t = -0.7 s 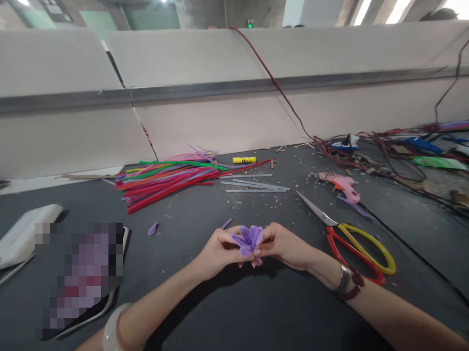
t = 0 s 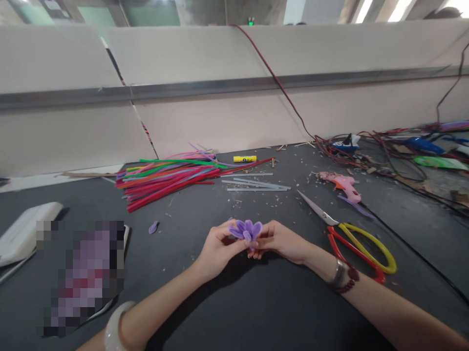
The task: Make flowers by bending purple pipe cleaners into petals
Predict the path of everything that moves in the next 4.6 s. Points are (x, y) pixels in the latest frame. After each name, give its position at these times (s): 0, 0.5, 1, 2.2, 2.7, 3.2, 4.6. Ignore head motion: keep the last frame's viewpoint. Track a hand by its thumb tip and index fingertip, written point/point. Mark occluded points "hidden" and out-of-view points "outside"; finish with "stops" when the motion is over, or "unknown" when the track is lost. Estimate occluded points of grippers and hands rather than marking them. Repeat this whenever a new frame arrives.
purple pipe cleaner flower: (247, 232) (245, 233) (234, 219) (243, 228) (242, 226) (249, 241) (259, 254)
left hand: (253, 243)/(253, 246) (251, 240)/(250, 249) (242, 230)/(243, 235) (250, 237)/(247, 240) (249, 236)/(246, 242) (249, 249)/(249, 250) (255, 259)/(254, 263)
right hand: (252, 247)/(248, 250) (250, 248)/(249, 248) (250, 243)/(253, 238) (252, 246)/(249, 247) (252, 244)/(252, 247) (247, 245)/(246, 239) (259, 256)/(245, 258)

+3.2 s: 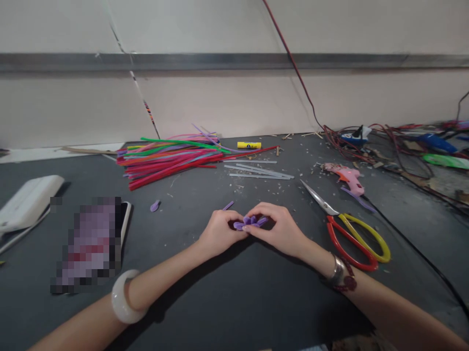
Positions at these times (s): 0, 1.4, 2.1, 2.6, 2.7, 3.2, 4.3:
purple pipe cleaner flower: (249, 223) (258, 235) (261, 218) (262, 225) (263, 224) (250, 204) (255, 206)
left hand: (248, 231)/(248, 232) (253, 241)/(252, 244) (256, 225)/(263, 228) (256, 226)/(263, 232) (257, 225)/(263, 229) (245, 214)/(250, 214) (249, 218)/(257, 218)
right hand: (247, 227)/(246, 221) (258, 237)/(245, 238) (262, 212)/(258, 205) (258, 215)/(254, 216) (257, 215)/(254, 215) (257, 214)/(260, 206) (256, 212)/(251, 209)

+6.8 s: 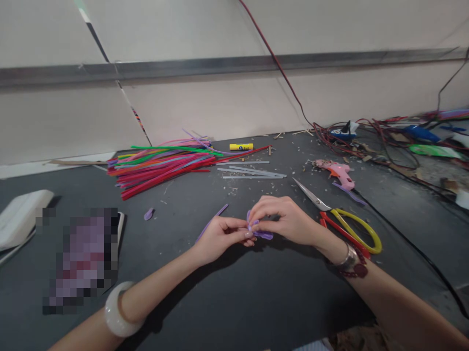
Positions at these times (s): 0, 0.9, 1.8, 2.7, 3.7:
purple pipe cleaner flower: (256, 229) (252, 219) (242, 205) (244, 213) (247, 218)
left hand: (252, 235)/(258, 234) (248, 227)/(251, 230) (240, 218)/(241, 213) (241, 224)/(240, 217) (243, 228)/(244, 224)
right hand: (254, 228)/(251, 229) (259, 199)/(250, 202) (255, 220)/(249, 213) (251, 226)/(249, 231) (254, 209)/(256, 214)

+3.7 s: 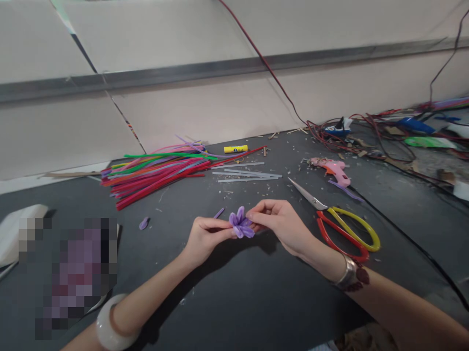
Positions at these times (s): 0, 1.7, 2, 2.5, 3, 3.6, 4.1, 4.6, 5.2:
purple pipe cleaner flower: (241, 223) (206, 203) (206, 203) (215, 209) (222, 210) (223, 210) (223, 218) (226, 234) (220, 236)
short purple pipe cleaner: (218, 214) hidden (216, 230) hidden hidden hidden hidden hidden hidden
left hand: (238, 233)/(239, 230) (206, 216)/(203, 213) (206, 215)/(201, 215) (214, 221)/(209, 220) (217, 223)/(215, 222) (217, 223)/(216, 222) (215, 225)/(217, 223) (219, 239)/(220, 242) (221, 246)/(225, 240)
right hand: (247, 214)/(250, 219) (222, 219)/(217, 223) (230, 227)/(219, 226) (219, 227)/(216, 235) (220, 224)/(218, 223) (222, 224)/(221, 231) (226, 228)/(220, 232) (229, 235)/(227, 243) (220, 249)/(217, 252)

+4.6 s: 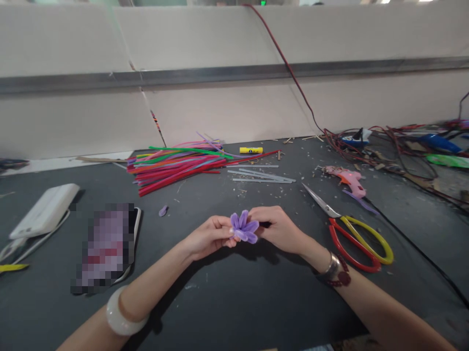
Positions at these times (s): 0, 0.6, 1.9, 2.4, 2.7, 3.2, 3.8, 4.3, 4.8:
purple pipe cleaner flower: (244, 227) (240, 228) (244, 210) (245, 210) (244, 211) (244, 221) (246, 218) (249, 210) (246, 208)
left hand: (237, 231)/(238, 235) (239, 238)/(242, 233) (243, 224)/(242, 220) (241, 223)/(243, 217) (241, 224)/(244, 221) (241, 233)/(245, 226) (237, 229)/(243, 218) (240, 224)/(243, 222) (240, 221)/(242, 225)
right hand: (247, 229)/(245, 236) (241, 239)/(238, 242) (244, 219)/(242, 220) (244, 221)/(241, 221) (244, 224)/(245, 225) (242, 228)/(241, 220) (242, 233)/(242, 229) (245, 224)/(245, 226) (245, 221)/(241, 221)

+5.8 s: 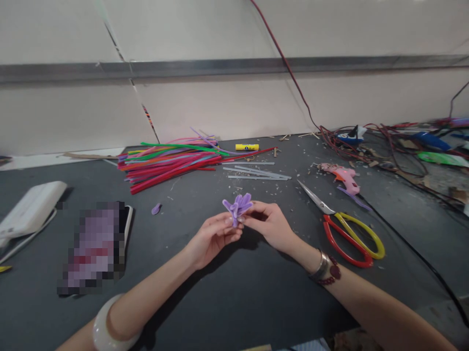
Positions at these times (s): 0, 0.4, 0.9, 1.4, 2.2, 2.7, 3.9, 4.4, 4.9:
purple pipe cleaner flower: (237, 208) (234, 209) (232, 209) (233, 217) (233, 207) (227, 206) stops
left hand: (235, 223)/(238, 221) (235, 221)/(236, 218) (233, 218)/(233, 220) (236, 227)/(236, 230) (233, 219)/(237, 216) (235, 218)/(236, 216) (235, 218)/(236, 217) (235, 219)/(234, 216) (234, 217)/(237, 219)

